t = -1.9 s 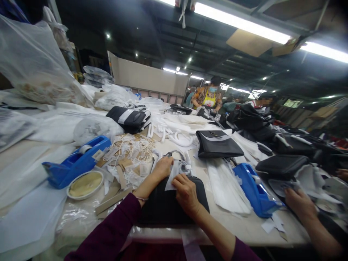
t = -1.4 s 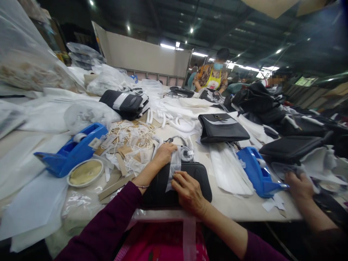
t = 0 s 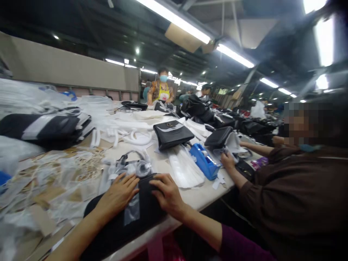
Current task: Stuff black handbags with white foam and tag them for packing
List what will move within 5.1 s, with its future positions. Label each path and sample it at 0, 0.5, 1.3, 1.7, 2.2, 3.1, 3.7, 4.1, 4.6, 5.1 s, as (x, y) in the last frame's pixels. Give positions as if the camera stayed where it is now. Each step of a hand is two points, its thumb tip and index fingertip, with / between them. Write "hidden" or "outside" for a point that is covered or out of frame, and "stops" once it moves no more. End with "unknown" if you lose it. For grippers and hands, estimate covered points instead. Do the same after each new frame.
translucent white wrapping strip: (132, 206) (134, 203) (135, 196) (135, 196) (135, 200) (137, 198) (136, 205) (135, 204) (131, 208) (134, 206)
black handbag with wrapped handles: (129, 209) (133, 206) (134, 200) (136, 203) (133, 207) (134, 211) (133, 214) (132, 212) (130, 213) (126, 214)
left hand: (139, 187)/(142, 180) (138, 189)/(142, 179) (135, 194)/(143, 182) (126, 200)/(142, 186) (128, 208)/(143, 194) (137, 213)/(144, 194) (136, 214)/(144, 198) (136, 216)/(145, 198) (136, 215)/(143, 197) (124, 210)/(131, 196)
right hand: (153, 192)/(151, 182) (153, 173)/(156, 164) (150, 181)/(152, 161) (149, 181)/(152, 162) (158, 187)/(156, 174) (162, 255)/(153, 252) (159, 259)/outside outside outside (134, 185)/(133, 189)

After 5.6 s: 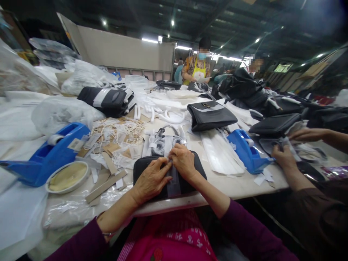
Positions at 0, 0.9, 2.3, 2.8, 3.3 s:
translucent white wrapping strip: (173, 176) (172, 174) (174, 167) (174, 165) (172, 171)
left hand: (171, 178)/(175, 164) (168, 177)/(174, 172) (170, 178)/(176, 164) stops
right hand: (172, 154)/(171, 158) (171, 154)/(172, 156) (267, 149)/(264, 148) (280, 162)/(283, 165) unknown

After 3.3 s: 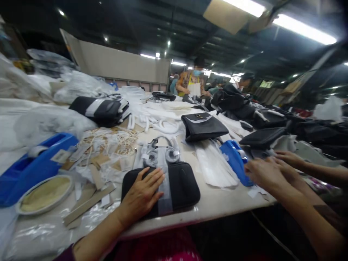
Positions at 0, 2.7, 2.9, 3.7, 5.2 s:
translucent white wrapping strip: (164, 185) (173, 177) (169, 181) (164, 185) (162, 163)
black handbag with wrapped handles: (162, 188) (168, 181) (165, 184) (161, 189) (161, 170)
left hand: (162, 191)/(169, 178) (161, 191)/(171, 177) (162, 192)/(171, 179) (162, 192)/(167, 178) (156, 181)/(165, 178)

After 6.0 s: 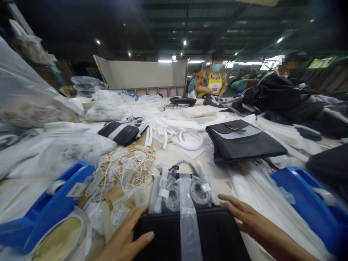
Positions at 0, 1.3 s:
left hand: (148, 230)/(149, 207) (137, 117)/(134, 120)
right hand: (227, 201)/(217, 198) (227, 179)/(221, 173)

